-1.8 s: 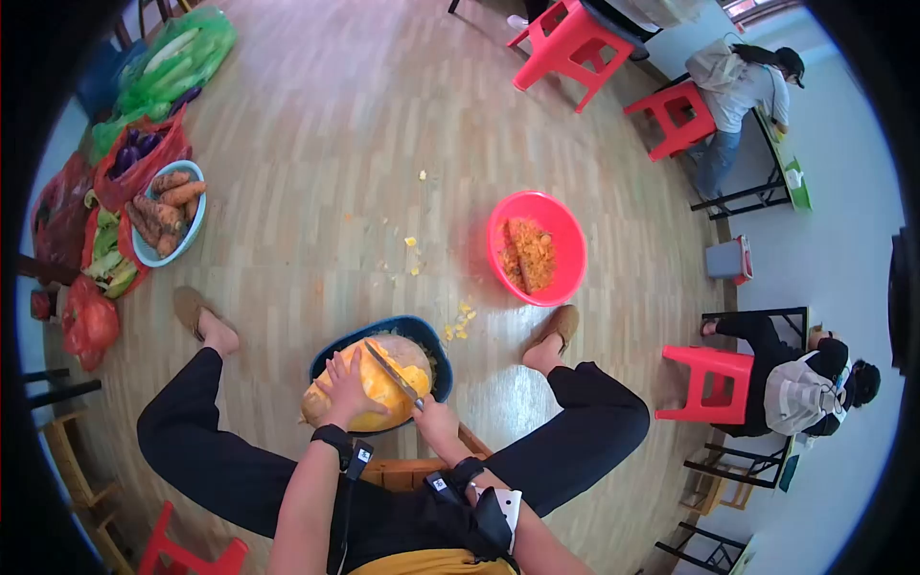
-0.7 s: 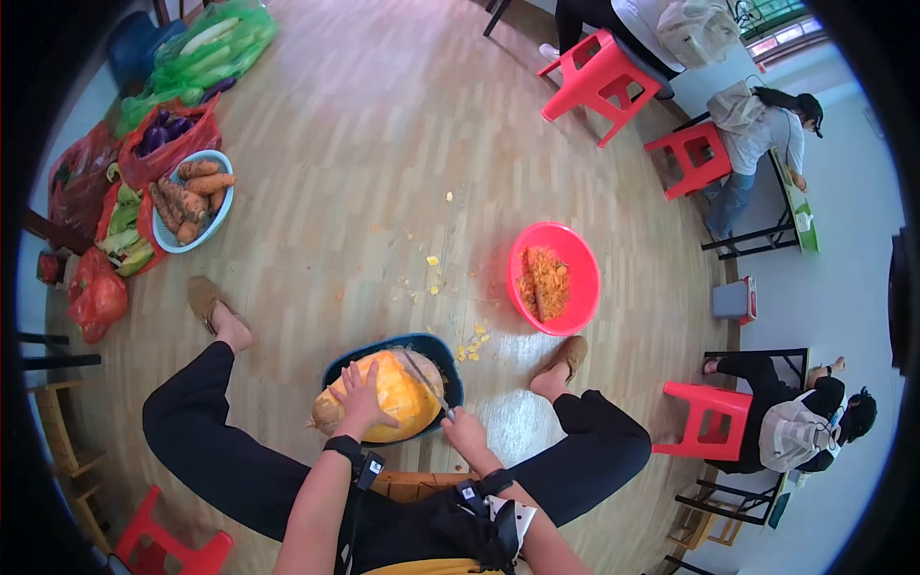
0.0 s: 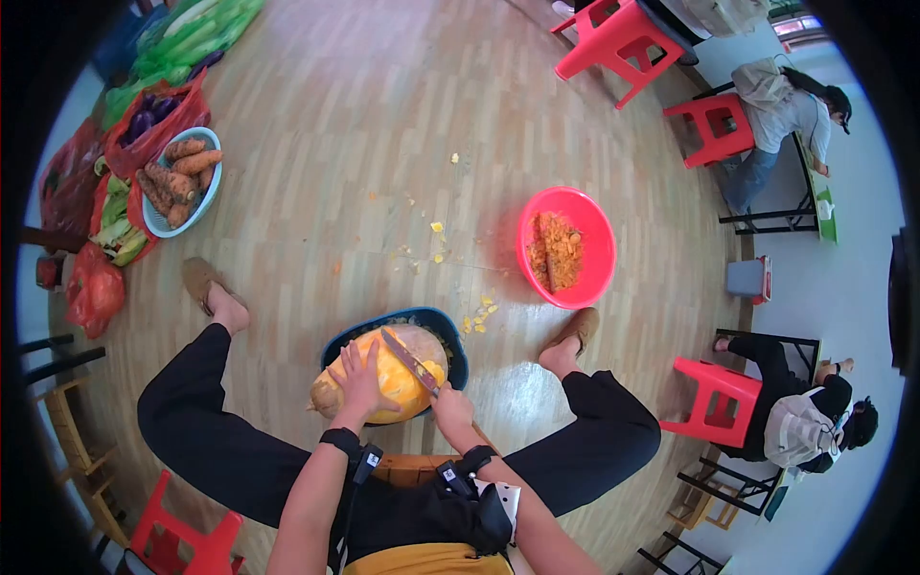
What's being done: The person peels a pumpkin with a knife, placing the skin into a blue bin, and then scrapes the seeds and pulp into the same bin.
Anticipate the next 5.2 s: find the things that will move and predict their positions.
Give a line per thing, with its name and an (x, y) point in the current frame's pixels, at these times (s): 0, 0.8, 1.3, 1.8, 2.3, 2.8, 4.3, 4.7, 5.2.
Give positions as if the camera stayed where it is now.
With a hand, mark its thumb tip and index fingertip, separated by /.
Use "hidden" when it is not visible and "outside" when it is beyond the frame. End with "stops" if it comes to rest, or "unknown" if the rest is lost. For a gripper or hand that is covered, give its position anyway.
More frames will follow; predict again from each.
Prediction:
kitchen knife: (414, 365) (429, 360) (419, 372) (414, 364) (420, 365) (443, 346) (427, 366) (421, 359) (429, 367)
right hand: (429, 400)/(443, 397) (423, 398)/(421, 408) (429, 408)/(443, 409) (431, 396)/(444, 395) (435, 400)/(449, 400) (445, 383)/(453, 389) (439, 401)/(452, 402) (439, 390)/(451, 390) (445, 404)/(454, 404)

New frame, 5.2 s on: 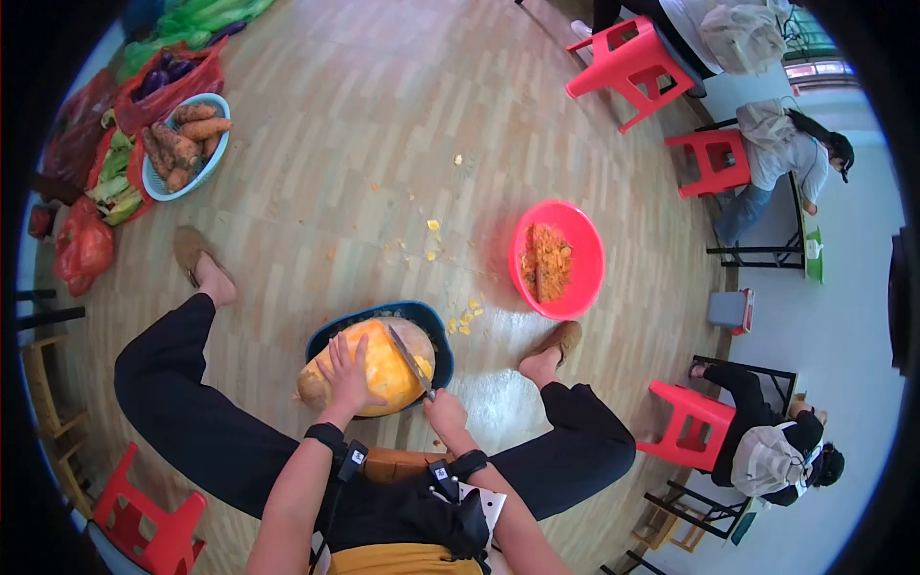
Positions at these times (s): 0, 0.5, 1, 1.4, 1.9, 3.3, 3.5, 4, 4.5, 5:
kitchen knife: (413, 362) (409, 346) (411, 363) (400, 352) (407, 359) (460, 401) (418, 366) (415, 368) (409, 357) (431, 364)
right hand: (425, 400)/(434, 402) (416, 381)/(425, 384) (423, 398)/(435, 398) (419, 385)/(432, 383) (422, 391)/(432, 392) (449, 405)/(454, 419) (420, 394)/(435, 400) (420, 400)/(433, 409) (412, 385)/(427, 394) (436, 398)/(449, 404)

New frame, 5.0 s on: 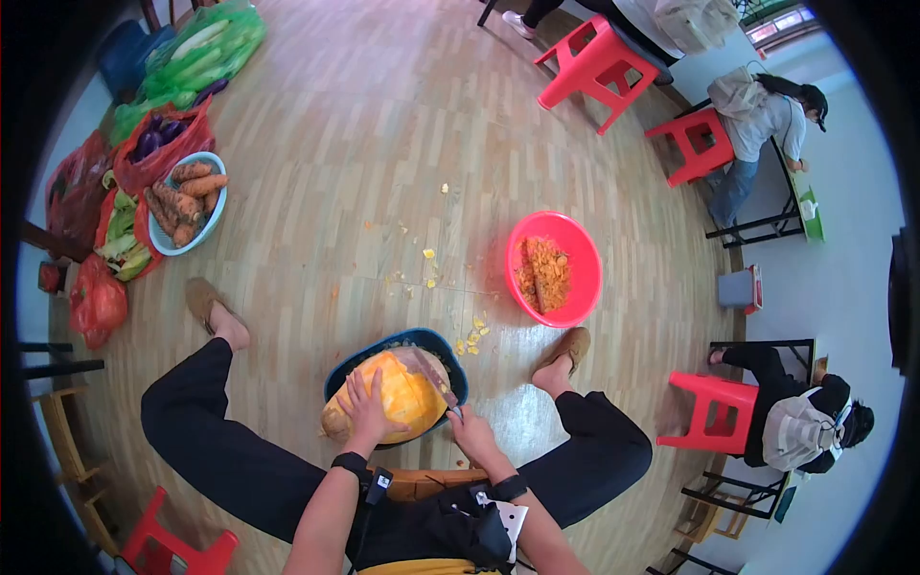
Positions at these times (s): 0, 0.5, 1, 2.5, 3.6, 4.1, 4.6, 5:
partly peeled pumpkin: (387, 395) (385, 394) (383, 394) hidden (394, 396) (387, 390) (381, 381) (379, 358)
kitchen knife: (440, 384) (423, 385) (438, 379) (420, 378) (450, 357) (426, 375) (420, 360) (419, 341)
right hand: (447, 415)/(461, 420) (435, 417)/(448, 422) (447, 399)/(451, 406) (432, 409)/(440, 418) (451, 389)/(456, 388) (427, 400)/(427, 402) (420, 389)/(419, 389) (417, 370)/(417, 374)

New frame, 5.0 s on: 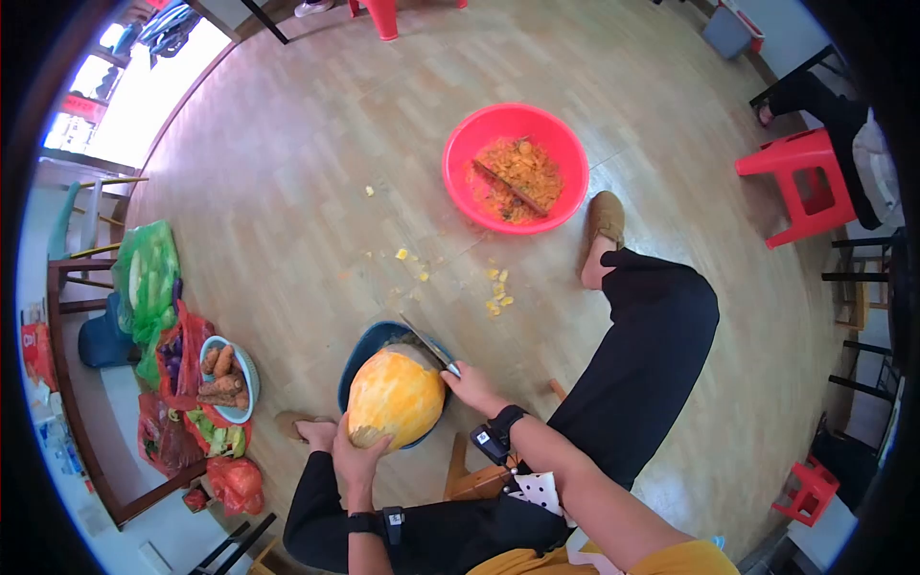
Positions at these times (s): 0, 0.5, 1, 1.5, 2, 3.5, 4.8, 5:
partly peeled pumpkin: (395, 395) (388, 410) (383, 407) (379, 409) (380, 414) (370, 426) (380, 395) (385, 387)
kitchen knife: (431, 346) (408, 396) (407, 382) (395, 371) (429, 374) (401, 385) (451, 353) (454, 345)
dark blue plastic bin: (394, 379) (394, 379) (394, 379) (394, 379) (394, 379) (394, 379) (375, 384) (385, 377)
left hand: (390, 441)/(351, 416) (389, 460)/(342, 437) (400, 457)/(348, 433) (402, 454)/(347, 432) (406, 458)/(351, 441) (405, 428)/(345, 409) (407, 450)/(357, 432) (412, 447)/(361, 428)
right hand: (444, 374)/(453, 373) (433, 413)/(444, 407) (431, 407)/(446, 403) (416, 391)/(433, 387) (444, 396)/(463, 394) (425, 407)/(442, 396) (435, 366)/(454, 356) (446, 354)/(455, 345)

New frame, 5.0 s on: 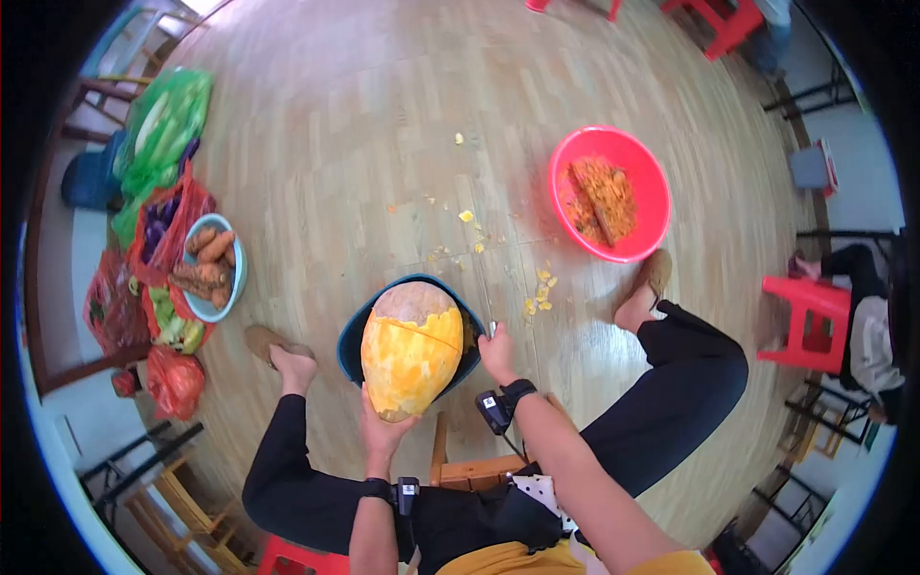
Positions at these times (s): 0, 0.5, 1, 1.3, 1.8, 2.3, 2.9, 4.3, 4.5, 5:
partly peeled pumpkin: (411, 346) (479, 334) (463, 371) (465, 374) (464, 375) (464, 372) (463, 369) hidden (463, 377) (462, 376)
kitchen knife: (493, 329) (531, 277) (535, 283) (496, 329) (493, 352) (488, 339) (485, 344) (490, 352) (485, 348) (500, 338)
dark blue plastic bin: (411, 335) (470, 326) (478, 335) stops
left hand: (419, 419)/(367, 382) (466, 406)/(423, 359) (445, 433)/(403, 385) (450, 438)/(403, 387) (484, 404)/(445, 342) unknown
right hand: (482, 336)/(493, 330) (536, 318)/(542, 310) (541, 319)/(550, 314) (514, 361)/(519, 363) (508, 386)/(516, 388) (498, 373)/(509, 375) (493, 379)/(502, 383) (502, 385)/(510, 389) (495, 381)/(505, 384) (507, 366)/(510, 375)

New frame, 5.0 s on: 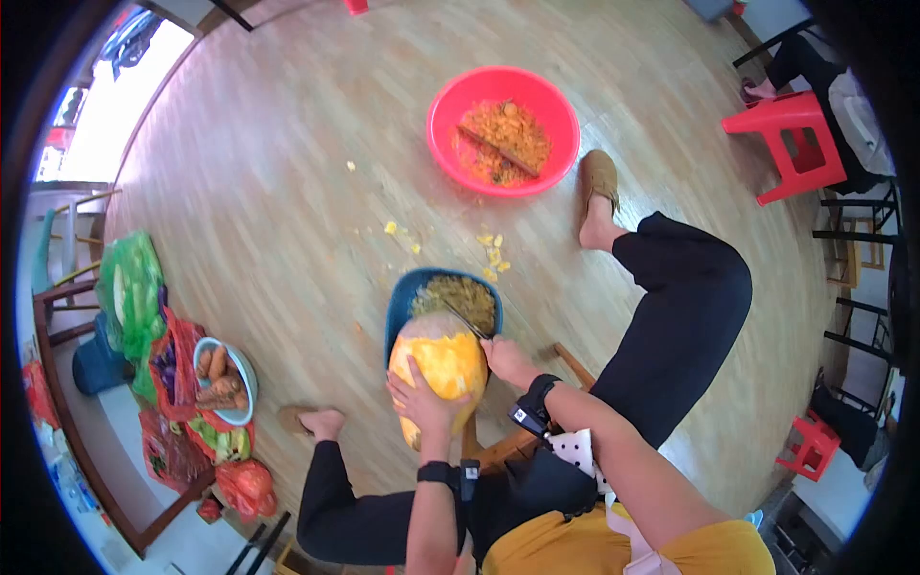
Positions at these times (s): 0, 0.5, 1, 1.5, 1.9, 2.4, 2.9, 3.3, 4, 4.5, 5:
kitchen knife: (466, 321) (450, 341) (474, 327) (446, 341) (441, 335) (470, 326) (457, 350) (485, 344) (451, 342) (440, 324) (459, 315)
right hand: (483, 344)/(495, 350) (472, 367)/(488, 367) (488, 344)/(500, 355) (468, 366)/(488, 367) (461, 362)/(477, 364) (486, 347)/(499, 358) (473, 377)/(490, 386) (479, 356)/(491, 362) (466, 368)/(480, 380) (457, 352)/(475, 357) (478, 340)/(493, 343)

